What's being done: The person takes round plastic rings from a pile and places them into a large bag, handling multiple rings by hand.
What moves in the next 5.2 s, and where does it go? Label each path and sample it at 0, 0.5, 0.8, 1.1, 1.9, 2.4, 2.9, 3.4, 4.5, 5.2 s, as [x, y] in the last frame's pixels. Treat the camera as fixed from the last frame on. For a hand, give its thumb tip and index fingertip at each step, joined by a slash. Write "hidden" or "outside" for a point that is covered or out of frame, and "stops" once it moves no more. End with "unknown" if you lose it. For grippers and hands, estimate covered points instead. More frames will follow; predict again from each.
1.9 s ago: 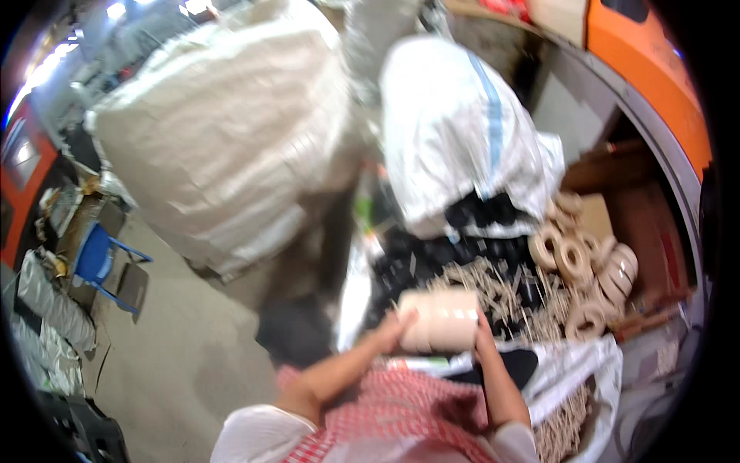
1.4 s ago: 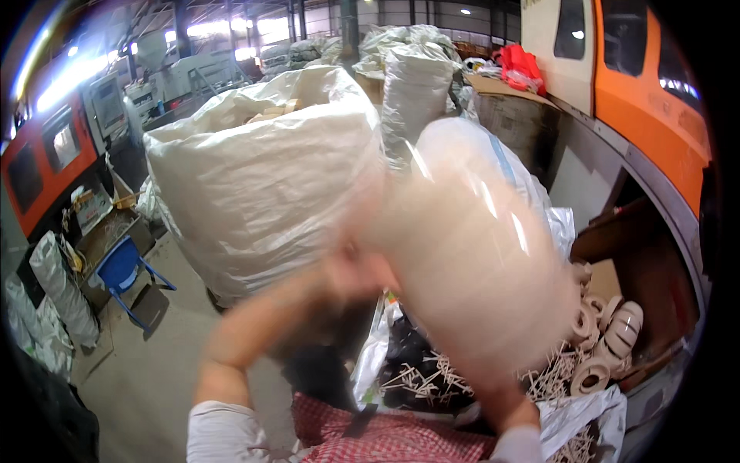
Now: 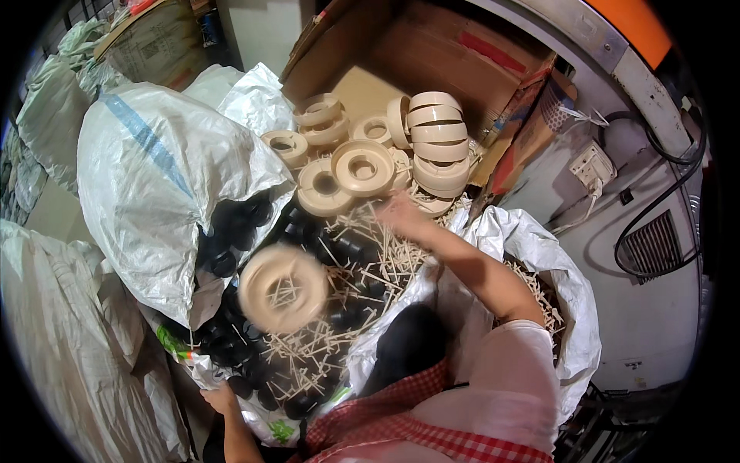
beige plastic ring: [283, 289] [220, 332] stops
beige plastic ring: [442, 177] [447, 173] [426, 163] [300, 310] [309, 361] stops
beige plastic ring: hidden hidden hidden hidden hidden hidden hidden [279, 317] [243, 350] [243, 350]
beige plastic ring: [362, 168] [362, 168] [362, 168] [362, 168] [348, 162] [272, 273] [251, 303] stops
beige plastic ring: [324, 188] [324, 188] [324, 188] [324, 188] [324, 188] [329, 315] stops
beige plastic ring: hidden hidden hidden hidden hidden [284, 242] [272, 254] stops
beige plastic ring: hidden hidden hidden hidden hidden hidden hidden [313, 248] [316, 313] [316, 313]
beige plastic ring: hidden hidden hidden hidden hidden hidden hidden hidden [313, 142] [259, 250]
left hand: [223, 379]/[201, 386] [228, 376]/[205, 383] [228, 382]/[203, 388] [228, 381]/[204, 387] [231, 391]/[204, 397] [230, 387]/[202, 392] [233, 391]/[204, 397] [231, 386]/[204, 391] stops
right hand: [390, 206]/[407, 179] [455, 171]/[475, 184] [432, 184]/[459, 178] [333, 277]/[331, 255] [360, 171]/[365, 141] [298, 244]/[286, 223] [303, 151]/[327, 146] [311, 294]/[308, 282] [325, 155]/[314, 136] [319, 236]/[290, 205]

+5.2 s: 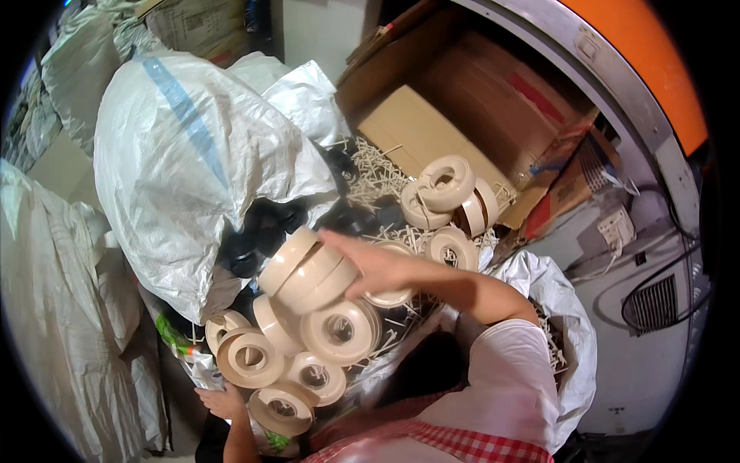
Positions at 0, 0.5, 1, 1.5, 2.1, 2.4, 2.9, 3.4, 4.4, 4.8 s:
beige plastic ring: [277, 324] [277, 324] [277, 324] [277, 324] [159, 377] [150, 391] [191, 387] [186, 387] [167, 415] [200, 418]
beige plastic ring: [288, 259] [278, 282] stops
beige plastic ring: [318, 281] [308, 316] stops
beige plastic ring: [445, 183] [434, 218] [362, 254] [350, 258] stops
beige plastic ring: hidden hidden [436, 203] [418, 213] [439, 278] stops
black plastic insert: hidden hidden hidden hidden hidden hidden hidden hidden [252, 279] [239, 393]
white woven sack with blue stripe: [202, 174] [202, 174] [202, 174] [202, 174] [202, 174] [202, 174] [174, 186] [176, 208] stops
left hand: [221, 386]/[193, 388] [223, 386]/[194, 388] [231, 380]/[199, 382] [224, 376]/[199, 382] [151, 399]/[149, 388] [144, 398]/[140, 389] [183, 404]/[181, 383] [187, 391]/[182, 375] [183, 405]/[174, 387] [234, 425]/[211, 396]
right hand: [360, 257]/[335, 220] [428, 232]/[445, 199] [403, 223]/[413, 195] [399, 232]/[417, 203] [250, 372]/[249, 359] [218, 328]/[219, 314] [243, 234]/[221, 188] [277, 295]/[261, 267] [254, 284]/[255, 267] [244, 411]/[215, 368]

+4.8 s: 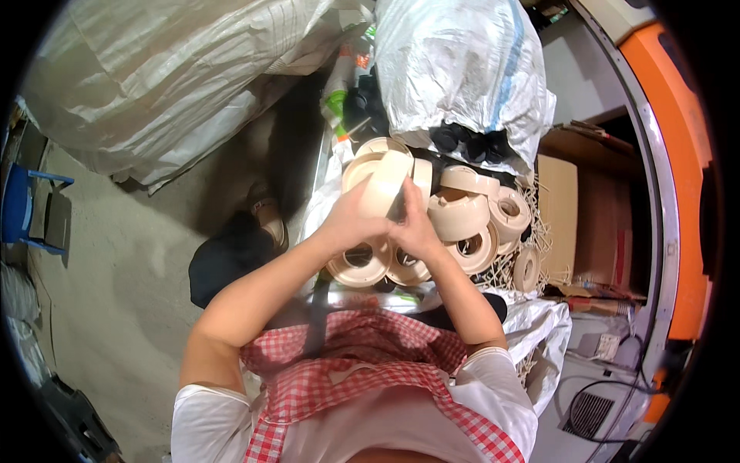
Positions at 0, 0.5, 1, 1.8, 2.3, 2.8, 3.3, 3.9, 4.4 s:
beige plastic ring: [408, 263] [408, 263] [408, 263] [408, 263] [408, 263] [437, 251] [413, 278] stops
beige plastic ring: [358, 257] [358, 257] [358, 257] [403, 210] [381, 203] [363, 220] [393, 210] [392, 218] [390, 221]
beige plastic ring: [385, 185] [386, 208] [380, 207] [350, 283] stops
black plastic insert: hidden hidden hidden hidden hidden [387, 248] [402, 217] [399, 221] [398, 226]
left hand: [388, 220]/[387, 182] [389, 241]/[393, 210] [378, 232]/[380, 200] [366, 219]/[360, 192] [368, 205]/[366, 181] [376, 235]/[367, 209] [395, 243]/[396, 210] [394, 247]/[394, 220] [389, 244]/[387, 221]
right hand: [378, 220]/[403, 169] [395, 217]/[395, 205] [383, 222]/[375, 230] [417, 235]/[423, 222] [363, 264]/[368, 259] [409, 240]/[410, 232] [401, 217]/[406, 201] [399, 246]/[389, 228] [381, 252]/[405, 208]

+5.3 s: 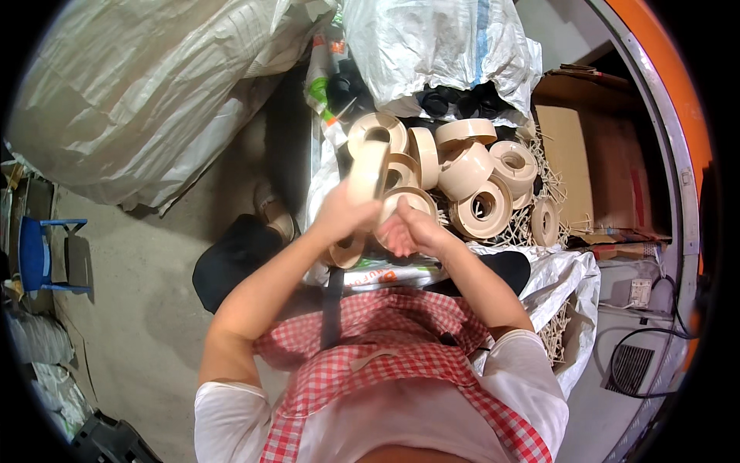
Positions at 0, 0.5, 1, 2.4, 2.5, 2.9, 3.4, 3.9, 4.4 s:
beige plastic ring: [408, 211] [424, 193] [370, 167] [397, 201] [398, 200] [398, 200] [370, 218] [374, 231] [383, 252]
beige plastic ring: [368, 176] [360, 230] [354, 228] stops
beige plastic ring: [395, 176] [395, 176] [395, 176] [395, 176] [395, 176] [395, 176] [395, 176] [410, 132] [409, 164]
left hand: [376, 202]/[371, 184] [350, 202]/[343, 184] [381, 171]/[377, 151] [404, 228]/[404, 199] [405, 227]/[405, 200] [403, 225]/[399, 200] [370, 201]/[360, 180] [371, 222]/[360, 199] [401, 173]/[403, 161]
right hand: [390, 213]/[384, 220] [408, 223]/[414, 195] [395, 266]/[401, 257] [399, 224]/[402, 207] [397, 226]/[407, 201] [411, 217]/[398, 211] [398, 207]/[397, 200] [425, 146]/[420, 137] [428, 211]/[429, 211]

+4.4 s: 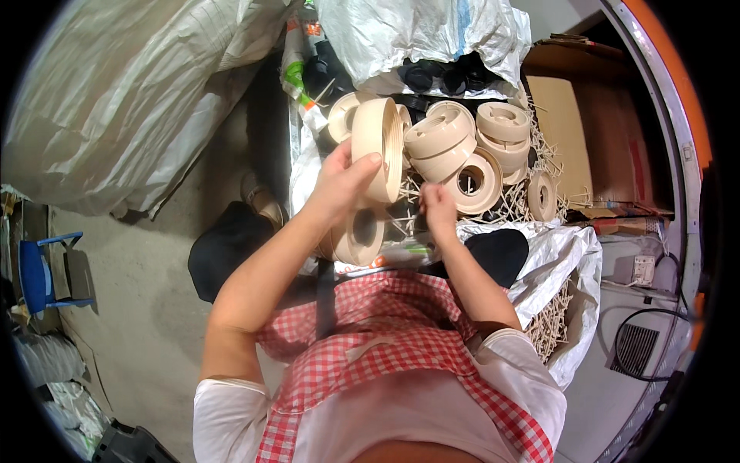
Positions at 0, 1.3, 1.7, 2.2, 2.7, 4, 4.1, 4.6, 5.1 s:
beige plastic ring: [377, 148] [388, 201] [399, 177] [397, 178] [377, 225] [387, 226] stops
beige plastic ring: [436, 131] [436, 131] [436, 131] [436, 131] [435, 120] [256, 84] [254, 85] [338, 133] [319, 188]
black plastic insert: hidden hidden hidden hidden hidden hidden [358, 119] [382, 134] [372, 167]
left hand: [378, 156]/[382, 143] [398, 194]/[401, 177] [404, 204]/[401, 168] [403, 206]/[398, 173] [375, 211]/[373, 196] [302, 106]/[285, 91] [319, 114]/[298, 93] [369, 153]/[369, 131] [367, 146]/[368, 151]
right hand: [417, 192]/[419, 191] [396, 213]/[403, 176] [404, 193]/[415, 173] [407, 201]/[404, 190] [436, 152]/[440, 127] [348, 153]/[353, 143] [349, 133]/[366, 113] [379, 157]/[394, 128] [375, 196]/[370, 181]

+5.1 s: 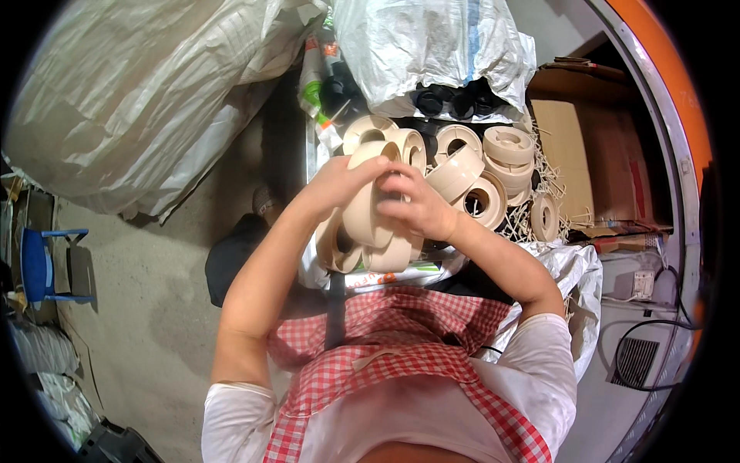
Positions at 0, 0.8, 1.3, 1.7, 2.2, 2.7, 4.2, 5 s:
beige plastic ring: [368, 135] [368, 135] [368, 135] [368, 135] [368, 135] [368, 135] [368, 135] [417, 114]
beige plastic ring: [371, 192] [386, 156] [392, 157] [391, 158] [382, 155] [444, 203] hidden hidden
black plastic insert: [388, 185] [400, 169] [411, 170] [406, 176] [401, 172] hidden hidden hidden
left hand: [386, 165]/[385, 170] [391, 190]/[390, 163] [394, 196]/[391, 159] [394, 192]/[391, 164] [389, 185]/[386, 159] [378, 209]/[355, 162] [282, 122]/[274, 99] [352, 141]/[348, 133]
right hand: [390, 213]/[387, 198] [396, 166]/[388, 159] [394, 178]/[394, 156] [397, 178]/[394, 161] [396, 170]/[400, 165] [435, 210]/[449, 178] [361, 183]/[363, 173] [436, 114]/[422, 107]

